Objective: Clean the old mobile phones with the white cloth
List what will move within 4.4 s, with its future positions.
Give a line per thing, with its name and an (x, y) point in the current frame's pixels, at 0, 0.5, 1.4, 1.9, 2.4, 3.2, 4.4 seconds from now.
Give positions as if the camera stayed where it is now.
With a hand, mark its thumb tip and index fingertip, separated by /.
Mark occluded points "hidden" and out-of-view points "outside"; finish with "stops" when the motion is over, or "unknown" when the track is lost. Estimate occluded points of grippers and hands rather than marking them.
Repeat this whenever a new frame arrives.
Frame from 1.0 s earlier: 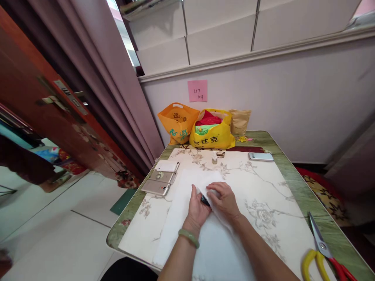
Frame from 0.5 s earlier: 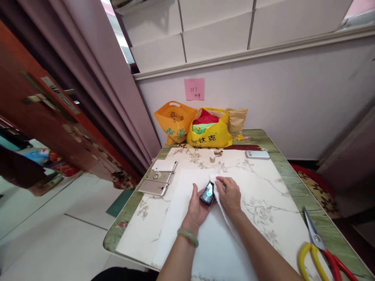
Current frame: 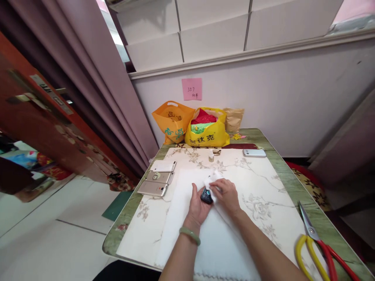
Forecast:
white cloth: (206, 230) (208, 228) (214, 223) (212, 225) (209, 225) (206, 222) (210, 226)
right hand: (211, 188)/(210, 187) (214, 185)/(210, 179) (207, 201)/(206, 183) (205, 220)/(202, 194) (201, 205)/(201, 182) (207, 220)/(206, 191) (203, 208)/(202, 186)

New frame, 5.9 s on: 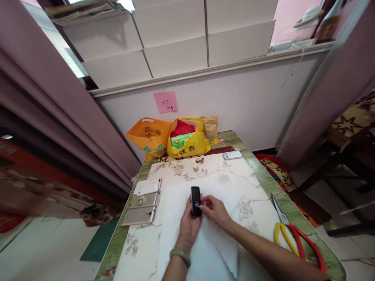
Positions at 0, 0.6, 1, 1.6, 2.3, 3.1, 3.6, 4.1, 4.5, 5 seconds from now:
black keypad phone: (196, 200) (211, 214) (220, 184) (230, 153) (230, 153) (232, 156) stops
white keypad phone: (146, 187) (146, 187) (146, 187) (146, 187) (146, 187) (146, 187) (146, 187) (150, 192) (152, 186) (195, 208)
white cloth: (202, 234) (206, 232) (206, 232) (206, 232) (206, 232) (206, 232) (206, 232) (206, 232) (206, 232) (213, 231)
left hand: (193, 204)/(194, 194) (215, 221)/(206, 202) (211, 214)/(200, 199) (206, 211)/(200, 200) (204, 210)/(202, 200) (203, 214)/(201, 204) (145, 222)/(143, 213) (142, 201)/(151, 185) (148, 192)/(152, 184) (192, 204)/(198, 198)
right hand: (202, 205)/(202, 203) (217, 217)/(208, 207) (224, 188)/(220, 178) (234, 157)/(231, 151) (228, 158)/(225, 152) (257, 252)/(255, 248) (237, 240)/(231, 233) (233, 233)/(228, 230) (236, 188)/(235, 188) (226, 177)/(229, 177)

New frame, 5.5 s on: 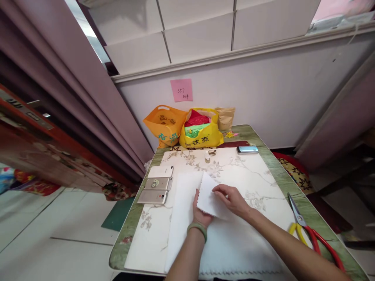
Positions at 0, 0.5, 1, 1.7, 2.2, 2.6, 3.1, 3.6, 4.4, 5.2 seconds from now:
white keypad phone: (207, 197) (208, 200) (210, 201) (216, 197) (220, 183) (216, 193) (211, 204) stops
right hand: (216, 195)/(212, 196) (209, 206)/(205, 186) (210, 203)/(205, 185) (218, 189)/(217, 189) (222, 187)/(224, 181) (217, 234)/(206, 211) (217, 227)/(211, 200) (210, 200)/(205, 187) (215, 225)/(212, 198) (217, 244)/(210, 210)

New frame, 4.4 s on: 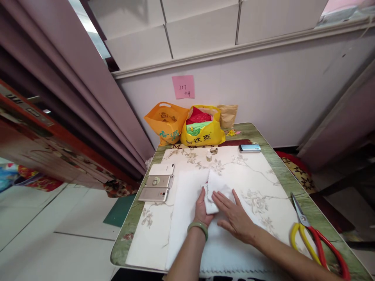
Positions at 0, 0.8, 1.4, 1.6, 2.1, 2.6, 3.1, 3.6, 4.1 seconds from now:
right hand: (216, 223)/(213, 196) (218, 242)/(211, 208) (213, 216)/(209, 190) (220, 248)/(210, 212) (215, 211)/(214, 189) (213, 196)/(210, 191) (223, 184)/(221, 183) (218, 185)/(220, 187) (213, 183)/(215, 185)

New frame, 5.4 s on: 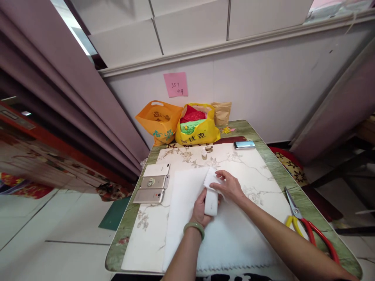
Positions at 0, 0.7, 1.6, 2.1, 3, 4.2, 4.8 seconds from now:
right hand: (212, 184)/(216, 175) (214, 184)/(220, 173) (209, 206)/(216, 184) (207, 177)/(212, 167) (212, 203)/(216, 184) (212, 183)/(211, 181) (218, 180)/(214, 181)

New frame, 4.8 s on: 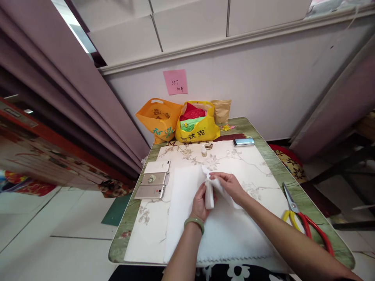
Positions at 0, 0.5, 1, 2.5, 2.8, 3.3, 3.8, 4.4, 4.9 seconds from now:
left hand: (206, 185)/(210, 182) (205, 185)/(210, 180) (204, 185)/(211, 182) (206, 184)/(211, 182) (205, 184)/(207, 180) (201, 187)/(205, 182) (203, 187)/(202, 177) (202, 187)/(201, 178) (202, 188)/(207, 185)
right hand: (216, 176)/(213, 177) (211, 198)/(211, 197) (211, 198)/(211, 200) (215, 183)/(212, 182) (214, 197)/(213, 197) (205, 201)/(205, 201) (214, 207)/(214, 206) (212, 207)/(209, 203) (217, 204)/(218, 200)

